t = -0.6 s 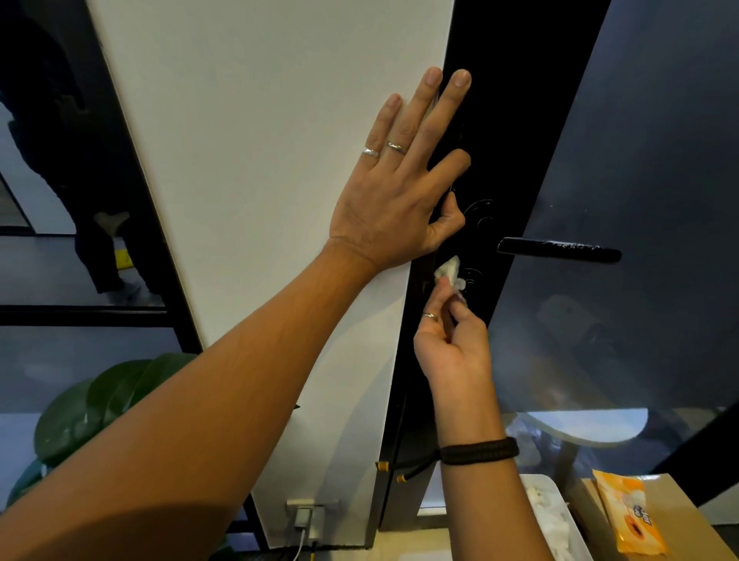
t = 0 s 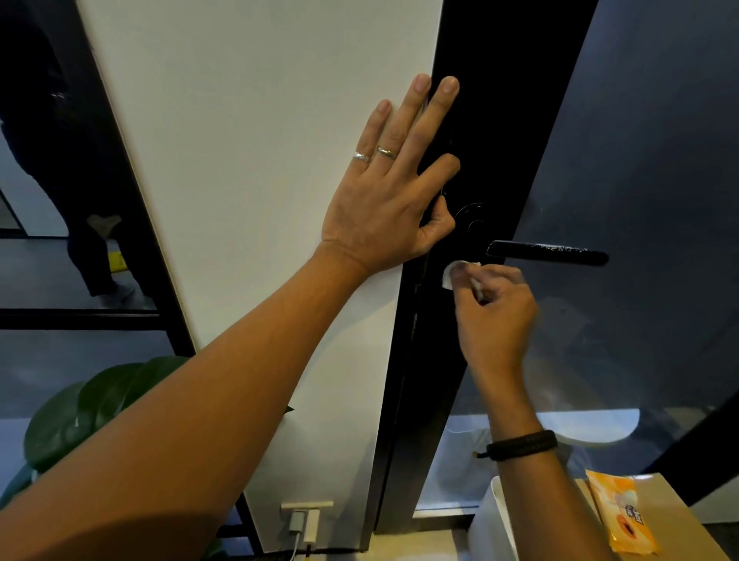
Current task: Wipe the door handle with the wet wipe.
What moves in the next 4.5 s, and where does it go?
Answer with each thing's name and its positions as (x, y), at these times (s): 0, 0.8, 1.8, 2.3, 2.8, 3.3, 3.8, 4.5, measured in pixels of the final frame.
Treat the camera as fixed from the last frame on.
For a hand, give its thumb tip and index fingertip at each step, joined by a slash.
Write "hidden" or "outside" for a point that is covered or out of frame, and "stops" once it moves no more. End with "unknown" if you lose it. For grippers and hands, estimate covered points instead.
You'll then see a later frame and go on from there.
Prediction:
crumpled white wet wipe: (455, 275) (513, 207) (516, 234) (524, 258) (541, 190) (522, 229) (548, 151) (450, 191)
left hand: (441, 190)/(439, 171) (442, 190)/(440, 170) (446, 190)/(441, 170) (448, 190)/(444, 168) (447, 193)/(444, 168) (446, 193)/(442, 167) (437, 178)/(441, 150) (428, 182)/(442, 160)
right hand: (463, 268)/(464, 267) (495, 245)/(518, 209) (509, 249)/(515, 232) (522, 268)/(525, 252) (548, 202)/(542, 198) (528, 235)/(532, 233) (546, 153)/(548, 158) (462, 185)/(462, 186)

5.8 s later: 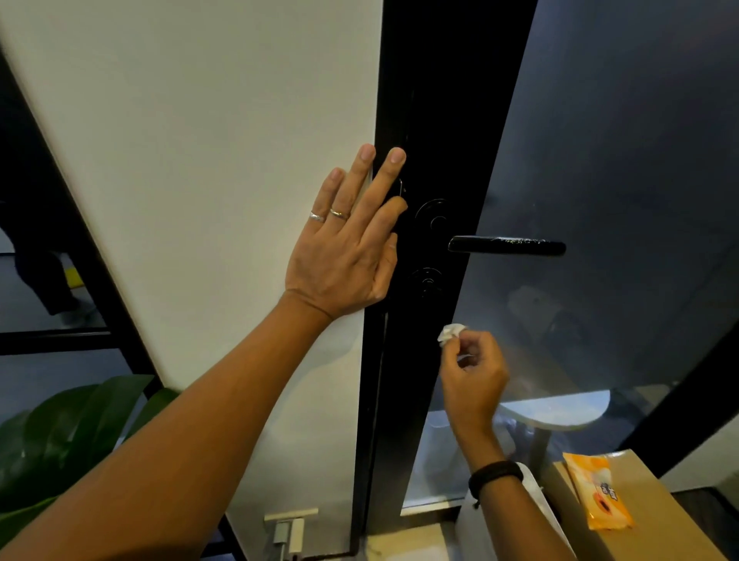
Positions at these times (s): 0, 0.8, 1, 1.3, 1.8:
crumpled white wet wipe: (450, 334) (457, 330) (453, 360) (478, 449) (506, 536)
left hand: (391, 227)/(399, 193) (398, 230)/(398, 205) (395, 243)/(400, 226) (432, 430)/(437, 425) (494, 522)/(502, 532)
right hand: (453, 341)/(457, 342) (461, 332)/(464, 333) (460, 358)/(464, 360) (484, 438)/(479, 432) (516, 531)/(515, 521)

